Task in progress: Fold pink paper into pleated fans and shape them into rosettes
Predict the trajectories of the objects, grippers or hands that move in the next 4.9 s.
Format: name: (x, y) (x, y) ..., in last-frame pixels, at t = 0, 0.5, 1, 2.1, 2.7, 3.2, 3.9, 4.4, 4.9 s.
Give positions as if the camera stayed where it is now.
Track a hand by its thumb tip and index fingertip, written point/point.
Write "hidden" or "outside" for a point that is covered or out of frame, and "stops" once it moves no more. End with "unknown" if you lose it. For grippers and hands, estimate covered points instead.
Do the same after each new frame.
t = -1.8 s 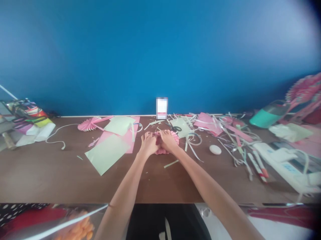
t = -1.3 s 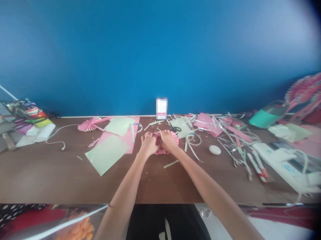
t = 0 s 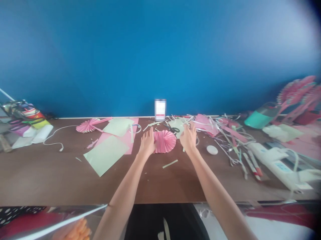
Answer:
pink pleated paper fan: (162, 141) (160, 142) (162, 145) (156, 142) (161, 139) (161, 138) (163, 139) (159, 138) (162, 137)
left hand: (156, 140)/(154, 131) (154, 140)/(155, 135) (153, 140)/(161, 138) (157, 134)/(157, 132) (155, 132)/(150, 126) (156, 133)/(153, 127) (159, 134)/(155, 129) (151, 131)/(147, 126) (155, 135)/(155, 133)
right hand: (185, 131)/(181, 125) (163, 140)/(161, 140) (163, 136)/(162, 130) (161, 136)/(161, 138) (166, 135)/(164, 134) (169, 131)/(167, 134) (171, 131)/(174, 125) (168, 134)/(167, 129) (172, 131)/(170, 131)

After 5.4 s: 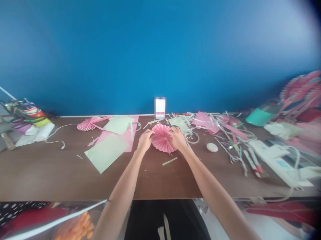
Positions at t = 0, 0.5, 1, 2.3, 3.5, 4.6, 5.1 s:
thin roll of tape: (193, 137) (193, 137) (193, 137) (193, 137) (166, 129) (154, 130) (157, 132)
left hand: (155, 136)/(157, 136) (156, 139)/(157, 137) (157, 138)/(160, 137) (156, 138)/(161, 134) (159, 132)/(157, 121) (156, 131)/(155, 126) (162, 136)/(158, 124)
right hand: (167, 136)/(166, 136) (170, 136)/(167, 136) (172, 135)/(169, 135) (164, 138)/(163, 140) (172, 129)/(167, 125) (166, 130)/(166, 132) (168, 129)/(169, 131)

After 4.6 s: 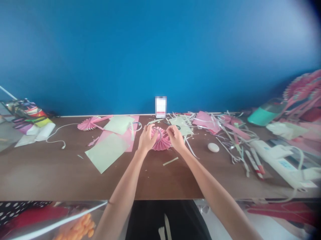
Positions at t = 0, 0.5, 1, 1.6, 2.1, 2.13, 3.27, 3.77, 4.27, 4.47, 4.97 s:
pink pleated paper fan: (161, 139) (161, 139) (161, 139) (161, 139) (154, 133) stops
thin roll of tape: (154, 130) (157, 131) (161, 133) (162, 135) (159, 134) (159, 134) (128, 132) stops
left hand: (157, 131)/(156, 125) (163, 136)/(159, 124) (161, 133)/(163, 129) (162, 133)/(162, 133) (162, 134)/(163, 131) (162, 134)/(163, 131) (147, 132)/(149, 130) (158, 133)/(158, 134) unknown
right hand: (167, 130)/(167, 131) (169, 128)/(170, 130) (172, 126)/(173, 128) (167, 130)/(174, 130) (164, 135)/(165, 137) (164, 136)/(165, 137) (170, 134)/(163, 134) (163, 133)/(158, 132) (159, 129)/(156, 130) stops

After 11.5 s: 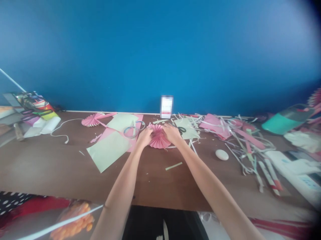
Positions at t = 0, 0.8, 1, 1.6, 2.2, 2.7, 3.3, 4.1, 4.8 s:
pink pleated paper fan: (159, 136) (161, 143) (163, 142) (164, 129) (164, 132) (161, 132) (159, 130) (158, 125) (157, 126)
left hand: (153, 133)/(155, 135) (156, 135)/(162, 134) (156, 135)/(163, 133) (160, 130)/(161, 128) (160, 131)/(160, 125) (157, 127)/(158, 128) (158, 130)/(157, 126) (157, 127)/(160, 125) (158, 128)/(160, 126)
right hand: (164, 131)/(163, 131) (164, 137)/(162, 136) (168, 136)/(166, 136) (169, 126)/(166, 124) (161, 122)/(156, 121) (160, 124)/(154, 125) (158, 125)/(154, 127) (161, 127)/(153, 115) (162, 126)/(154, 114)

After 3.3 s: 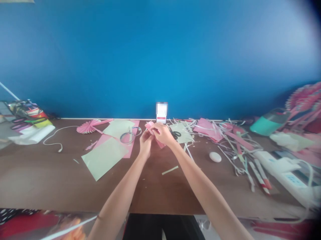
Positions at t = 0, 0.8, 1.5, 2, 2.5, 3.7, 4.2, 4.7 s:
right hand: (154, 130)/(150, 132) (157, 131)/(149, 120) (158, 131)/(150, 119) (158, 131)/(150, 119) (158, 131)/(150, 120) (157, 130)/(151, 119) (154, 129)/(152, 120) (154, 130)/(151, 124)

